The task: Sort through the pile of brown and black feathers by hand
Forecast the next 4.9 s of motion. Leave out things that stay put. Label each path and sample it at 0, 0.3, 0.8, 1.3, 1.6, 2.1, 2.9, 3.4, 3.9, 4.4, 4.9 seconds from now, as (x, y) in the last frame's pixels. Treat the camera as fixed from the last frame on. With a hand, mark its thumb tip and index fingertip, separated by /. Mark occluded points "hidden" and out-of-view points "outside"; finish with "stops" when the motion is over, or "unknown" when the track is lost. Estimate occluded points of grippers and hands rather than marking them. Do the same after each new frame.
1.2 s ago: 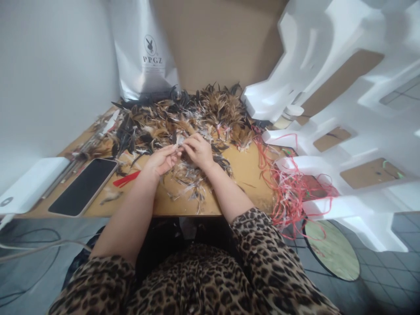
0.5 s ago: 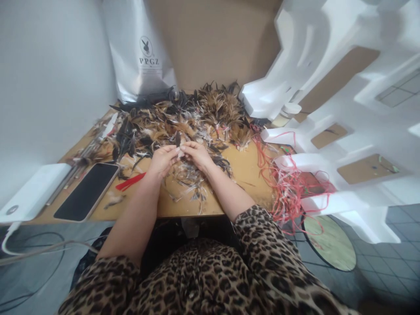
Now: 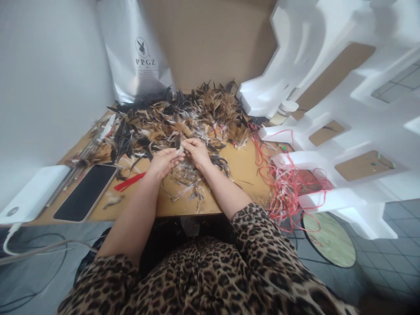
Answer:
small bunch of brown and black feathers: (180, 144) (179, 144) (177, 142) (177, 143) (161, 141) (160, 146) (168, 147) (168, 146) (169, 146) (171, 147) (164, 146)
left hand: (181, 152)/(179, 151) (180, 151)/(178, 150) (180, 150)/(178, 150) (179, 150)/(178, 150) (165, 146)/(163, 146) (163, 150)/(162, 149) (170, 153)/(167, 154) (169, 151)/(167, 153) (171, 152)/(168, 153) (173, 154)/(172, 154) (167, 151)/(165, 153)
right hand: (182, 143)/(184, 144) (179, 144)/(181, 147) (178, 147)/(179, 147) (177, 153)/(176, 147) (180, 149)/(178, 146) (180, 156)/(177, 158) (177, 148)/(178, 149) (173, 152)/(175, 159) (175, 149)/(177, 151) (175, 150)/(176, 152) (184, 141)/(183, 145)

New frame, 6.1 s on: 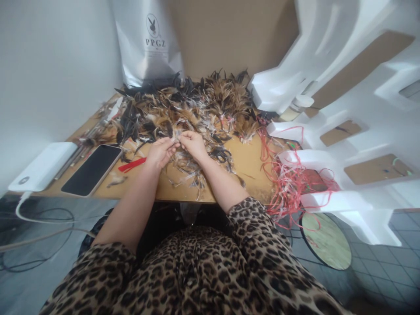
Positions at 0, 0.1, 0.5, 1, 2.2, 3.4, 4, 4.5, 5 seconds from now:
small bunch of brown and black feathers: (175, 134) (175, 134) (175, 134) (177, 134) (146, 120) (145, 121) (175, 116) (179, 124) (185, 128)
left hand: (176, 139)/(174, 140) (177, 140)/(175, 140) (175, 140)/(173, 142) (178, 141)/(178, 143) (150, 125)/(147, 127) (150, 127)/(147, 128) (177, 123)/(175, 125) (180, 134)/(180, 132) (186, 138)/(187, 135)
right hand: (177, 136)/(179, 139) (177, 137)/(179, 139) (177, 137)/(182, 141) (177, 138)/(181, 140) (171, 152)/(170, 153) (172, 146)/(171, 149) (201, 135)/(197, 134) (204, 131)/(198, 128) (200, 133)/(193, 130)

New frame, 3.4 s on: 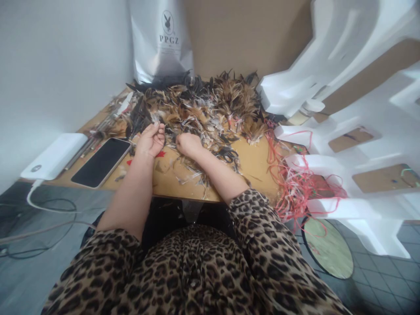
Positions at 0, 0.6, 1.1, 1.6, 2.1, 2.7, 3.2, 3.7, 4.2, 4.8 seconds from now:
small bunch of brown and black feathers: (156, 117) (185, 113) (188, 121) (195, 126) (196, 126) (198, 123) (199, 125) (190, 119) (193, 122) (190, 119)
left hand: (160, 123)/(158, 124) (187, 121)/(185, 122) (189, 132)/(189, 130) (195, 136)/(196, 134) (196, 134)/(193, 133) (199, 134)/(198, 133) (198, 136)/(199, 135) (192, 129)/(189, 131) (194, 131)/(190, 133) (194, 129)/(192, 128)
right hand: (180, 144)/(179, 146) (210, 134)/(205, 133) (213, 130)/(207, 127) (209, 132)/(202, 129) (210, 131)/(203, 126) (201, 130)/(200, 133) (201, 131)/(201, 133) (211, 129)/(210, 131) (208, 138)/(207, 141) (206, 130)/(204, 132)

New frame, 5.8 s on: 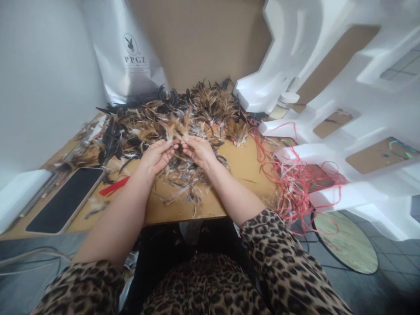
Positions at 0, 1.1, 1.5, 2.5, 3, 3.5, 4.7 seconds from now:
small bunch of brown and black feathers: (169, 132) (177, 133) (175, 133) (179, 136) (178, 138) (177, 138) (178, 135)
left hand: (173, 143)/(172, 143) (178, 143)/(176, 145) (177, 142)/(175, 144) (181, 147)/(178, 148) (181, 149)/(178, 150) (179, 150)/(178, 151) (178, 147)/(177, 147)
right hand: (183, 139)/(184, 138) (176, 146)/(177, 146) (180, 143)/(179, 145) (179, 147)/(181, 152) stops

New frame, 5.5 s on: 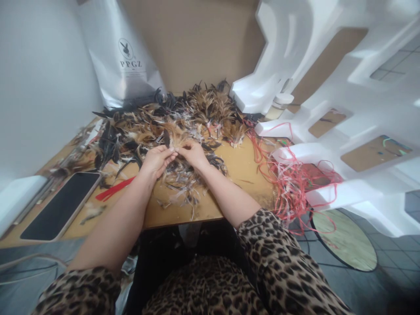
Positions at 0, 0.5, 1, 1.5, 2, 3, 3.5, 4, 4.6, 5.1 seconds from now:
left hand: (175, 149)/(173, 150) (175, 148)/(172, 147) (175, 151)/(171, 151) (175, 147)/(172, 147) (178, 150)/(176, 148) (182, 155)/(183, 156) (182, 153)/(181, 155) (181, 152)/(180, 156) (175, 150)/(177, 149) (177, 147)/(176, 151)
right hand: (175, 149)/(177, 149) (175, 147)/(177, 148) (176, 147)/(176, 147) (175, 144)/(179, 145) (175, 144)/(180, 148) (175, 148)/(182, 152) (176, 146)/(181, 148) (179, 141)/(181, 140) stops

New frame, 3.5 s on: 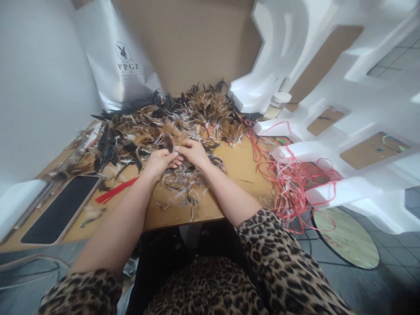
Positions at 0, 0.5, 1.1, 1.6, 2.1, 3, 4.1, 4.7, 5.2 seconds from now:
left hand: (180, 154)/(180, 157) (180, 153)/(179, 157) (173, 152)/(175, 150) (175, 149)/(175, 152) (179, 153)/(180, 155) (173, 149)/(175, 148) (181, 157)/(181, 163) (184, 161)/(184, 163) (182, 156)/(182, 159)
right hand: (174, 147)/(179, 149) (177, 142)/(179, 141) (179, 141)/(182, 141) (179, 140)/(180, 143) (176, 144)/(179, 147) (171, 153)/(174, 145) (175, 150)/(178, 154) (174, 153)/(182, 156) (174, 149)/(182, 153)

